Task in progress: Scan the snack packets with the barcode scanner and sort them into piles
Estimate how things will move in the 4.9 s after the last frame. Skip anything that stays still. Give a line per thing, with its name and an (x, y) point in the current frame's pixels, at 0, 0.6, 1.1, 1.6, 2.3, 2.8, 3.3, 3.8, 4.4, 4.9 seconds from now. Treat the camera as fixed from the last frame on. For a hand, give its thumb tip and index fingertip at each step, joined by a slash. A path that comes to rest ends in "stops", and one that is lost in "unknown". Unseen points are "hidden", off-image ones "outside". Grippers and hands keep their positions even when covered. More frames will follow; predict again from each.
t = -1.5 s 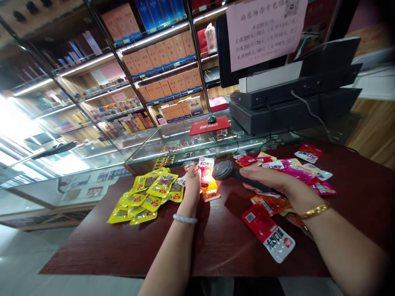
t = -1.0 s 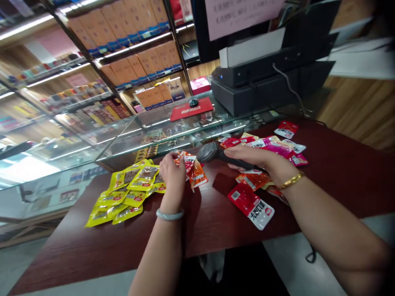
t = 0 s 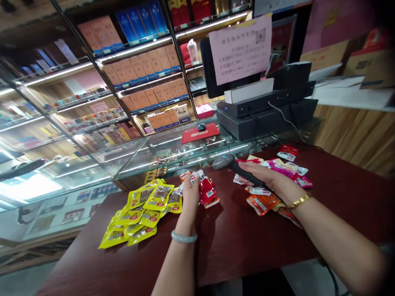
black barcode scanner: (232, 164) (230, 208) (263, 220) (291, 215) (272, 231) (306, 230) (280, 232) (291, 229) (296, 228) (301, 225)
red snack packet: (207, 191) (201, 192) (196, 208) (196, 208) (196, 208) (196, 208) (196, 208) hidden hidden hidden
red snack packet: hidden (259, 182) (259, 182) (259, 199) (216, 197) (220, 210) (220, 210) (220, 210) (220, 210) hidden
orange snack packet: hidden hidden hidden hidden (265, 197) (260, 199) (232, 212) (194, 206) stops
orange snack packet: hidden hidden hidden hidden hidden hidden (265, 190) (265, 190) (265, 190) (279, 193)
left hand: (201, 175)/(199, 176) (193, 176)/(194, 176) (225, 186)/(224, 185) (250, 186)/(243, 191) (215, 200)/(213, 197) (256, 207)/(247, 199) (227, 216)/(218, 210) (257, 193)/(251, 196) (261, 185)/(254, 186) (267, 181)/(269, 185)
right hand: (238, 164)/(240, 175) (235, 211)/(236, 223) (270, 233)/(258, 228) (299, 228)/(290, 238) (286, 246)/(269, 238) (322, 246)/(297, 235) (298, 246)/(275, 236) (309, 243)/(285, 232) (313, 242)/(288, 233) (317, 241)/(292, 233)

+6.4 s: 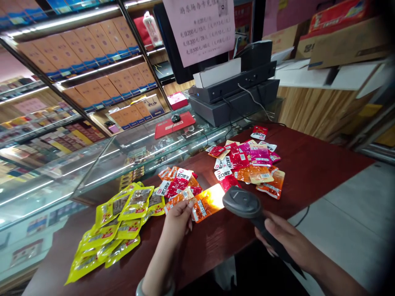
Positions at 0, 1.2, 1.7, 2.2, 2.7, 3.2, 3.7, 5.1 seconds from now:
black barcode scanner: (251, 209) (264, 206) (254, 195) (250, 192) (262, 193) (258, 197) (259, 197) (267, 195)
orange snack packet: (208, 202) (162, 190) (162, 190) (162, 190) (162, 190) (162, 190) (162, 190) hidden
red snack packet: (226, 178) (218, 183) (196, 194) hidden hidden hidden hidden hidden
red snack packet: (217, 151) (217, 151) (217, 151) (224, 155) (223, 171) (202, 177) (166, 178) (166, 178)
orange snack packet: hidden hidden hidden hidden hidden (226, 175) (227, 174) (174, 191)
red snack packet: hidden hidden hidden hidden hidden hidden (242, 166) (220, 183)
left hand: (194, 201)/(191, 216) (213, 181)/(206, 175) (209, 158)/(205, 158) (225, 162)/(218, 151) (222, 171)/(211, 164) (196, 176)/(189, 172) (225, 176)/(220, 165) (218, 186)/(210, 177)
right hand: (264, 220)/(251, 225) (278, 217)/(267, 226) (266, 203)/(250, 201) (263, 197)/(249, 196) (273, 201)/(260, 204) (272, 207)/(255, 204) (272, 207)/(259, 207) (279, 205)/(268, 210)

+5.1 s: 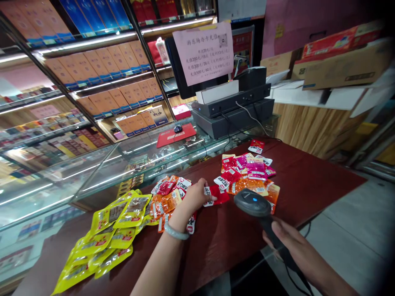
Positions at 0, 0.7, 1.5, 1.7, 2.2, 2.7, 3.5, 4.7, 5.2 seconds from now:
black barcode scanner: (259, 209) (247, 211) (254, 201) (253, 209) (265, 212) (264, 207) (259, 212) (264, 213) (256, 213)
red snack packet: (216, 195) (189, 195) (186, 196) hidden hidden hidden hidden hidden hidden
red snack packet: (227, 179) (227, 179) (221, 191) (203, 192) (189, 199) (189, 199) hidden hidden hidden
orange snack packet: hidden hidden hidden (238, 183) (238, 183) (220, 194) (163, 205) (163, 205) hidden
orange snack packet: hidden hidden hidden hidden hidden (240, 181) (240, 181) (223, 188) (191, 195)
left hand: (214, 197)/(207, 188) (193, 186)/(185, 180) (221, 200)/(212, 189) (199, 202)/(192, 190) (237, 193)/(231, 178) (210, 196)/(207, 187) (203, 187)/(195, 182) (210, 180)/(208, 183) (184, 182)/(180, 183)
right hand: (270, 220)/(261, 225) (257, 218)/(246, 217) (263, 211)/(261, 225) (265, 219)/(253, 219) (278, 223)/(262, 218) (276, 217)/(263, 216) (271, 221)/(256, 216) (274, 224)/(263, 225) (268, 224)/(255, 217)

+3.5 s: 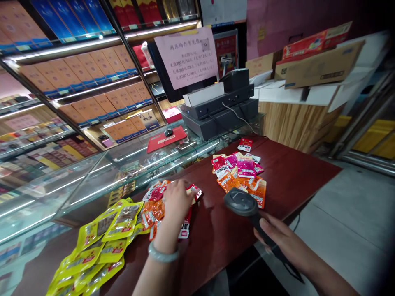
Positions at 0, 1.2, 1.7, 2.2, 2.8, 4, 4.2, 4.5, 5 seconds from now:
black barcode scanner: (248, 209) (253, 210) (245, 211) (252, 209) (233, 211) (236, 188) (235, 187) (236, 190) (243, 189)
orange snack packet: (227, 182) (213, 189) (181, 198) (173, 194) (173, 194) (173, 194) (173, 194) hidden hidden
red snack packet: hidden (219, 189) (219, 189) (220, 193) hidden (209, 202) stops
red snack packet: hidden (210, 171) (210, 171) (210, 171) (210, 184) hidden hidden hidden hidden
red snack packet: hidden hidden hidden hidden (208, 167) (208, 181) (205, 185) (196, 199) hidden
left hand: (195, 189)/(186, 185) (201, 181)/(199, 185) (175, 186)/(172, 188) (223, 197)/(219, 183) (207, 181)/(204, 182) (209, 188)/(202, 181) (203, 195)/(196, 185) (206, 175)/(197, 173) (214, 174)/(207, 168)
right hand: (258, 217)/(246, 214) (261, 220)/(252, 222) (256, 220)/(245, 215) (263, 219)/(252, 216) (243, 220)/(232, 219) (245, 194)/(244, 204) (243, 193)/(242, 204) (244, 196)/(238, 200) (251, 194)/(249, 204)

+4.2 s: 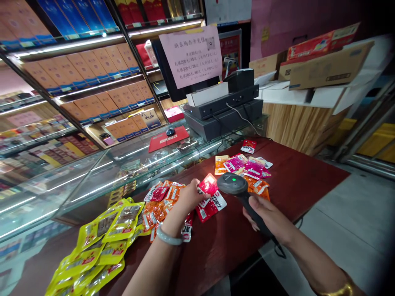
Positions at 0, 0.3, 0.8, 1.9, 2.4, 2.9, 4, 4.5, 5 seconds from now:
black barcode scanner: (239, 190) (241, 193) (247, 192) (251, 200) (253, 192) (243, 194) (249, 201) (258, 170) (259, 162)
red snack packet: (207, 187) (198, 201) hidden hidden hidden hidden hidden hidden hidden
orange snack packet: (222, 164) (222, 164) (217, 166) (182, 192) (182, 192) hidden hidden hidden hidden
orange snack packet: hidden hidden hidden (225, 164) (222, 173) (214, 188) (182, 206) stops
pink snack packet: hidden hidden hidden hidden hidden hidden (234, 177) (232, 168) (236, 173)
left hand: (205, 197)/(198, 187) (209, 177)/(200, 174) (217, 175)/(209, 169) (229, 173)/(224, 174) (218, 173)/(215, 171) (207, 190)/(204, 188) (233, 184)/(232, 191) (237, 173)/(235, 179) (237, 181)/(233, 182)
right hand: (248, 197)/(247, 208) (249, 200)/(242, 204) (257, 198)/(254, 209) (262, 208)/(253, 212) (262, 201)/(255, 208) (253, 202)/(249, 216) (252, 203)/(248, 207) (264, 172)/(259, 176) (267, 162)/(260, 169)

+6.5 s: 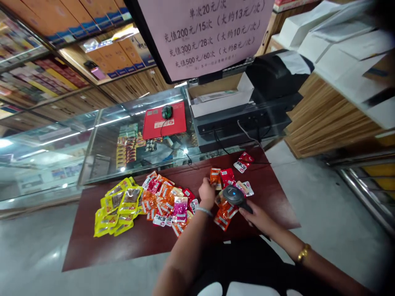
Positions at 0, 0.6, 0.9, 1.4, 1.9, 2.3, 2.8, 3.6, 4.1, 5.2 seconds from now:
black barcode scanner: (236, 198) (221, 207) (233, 214) (235, 211) (212, 210) (231, 204) (241, 201) (228, 213) (243, 216) (248, 212)
orange snack packet: (215, 178) (185, 197) (176, 198) (176, 198) (176, 198) (176, 198) (176, 198) (176, 198) hidden hidden
orange snack packet: hidden hidden (221, 197) (211, 198) (201, 200) (180, 195) (180, 195) (180, 195) hidden hidden
red snack packet: (228, 176) (228, 176) (228, 176) (228, 176) (228, 176) (228, 176) (221, 175) (193, 187) stops
pink snack packet: hidden (237, 195) (237, 195) (237, 195) (237, 195) (237, 195) (237, 195) (237, 195) (235, 195) (184, 213)
left hand: (214, 183)/(211, 182) (191, 196)/(187, 195) (204, 195)/(200, 192) (207, 196)/(205, 197) (193, 198)/(197, 200) (202, 184)/(202, 182) (217, 177)/(218, 178) (200, 195)/(198, 193) (225, 194)/(225, 195) (228, 222)/(221, 206)
right hand: (238, 208)/(237, 204) (225, 221)/(223, 214) (236, 227)/(233, 218) (237, 225)/(235, 218) (215, 223)/(214, 216) (232, 216)/(232, 214) (243, 212)/(240, 207) (231, 225)/(229, 217) (246, 228)/(244, 224) (250, 224)/(253, 228)

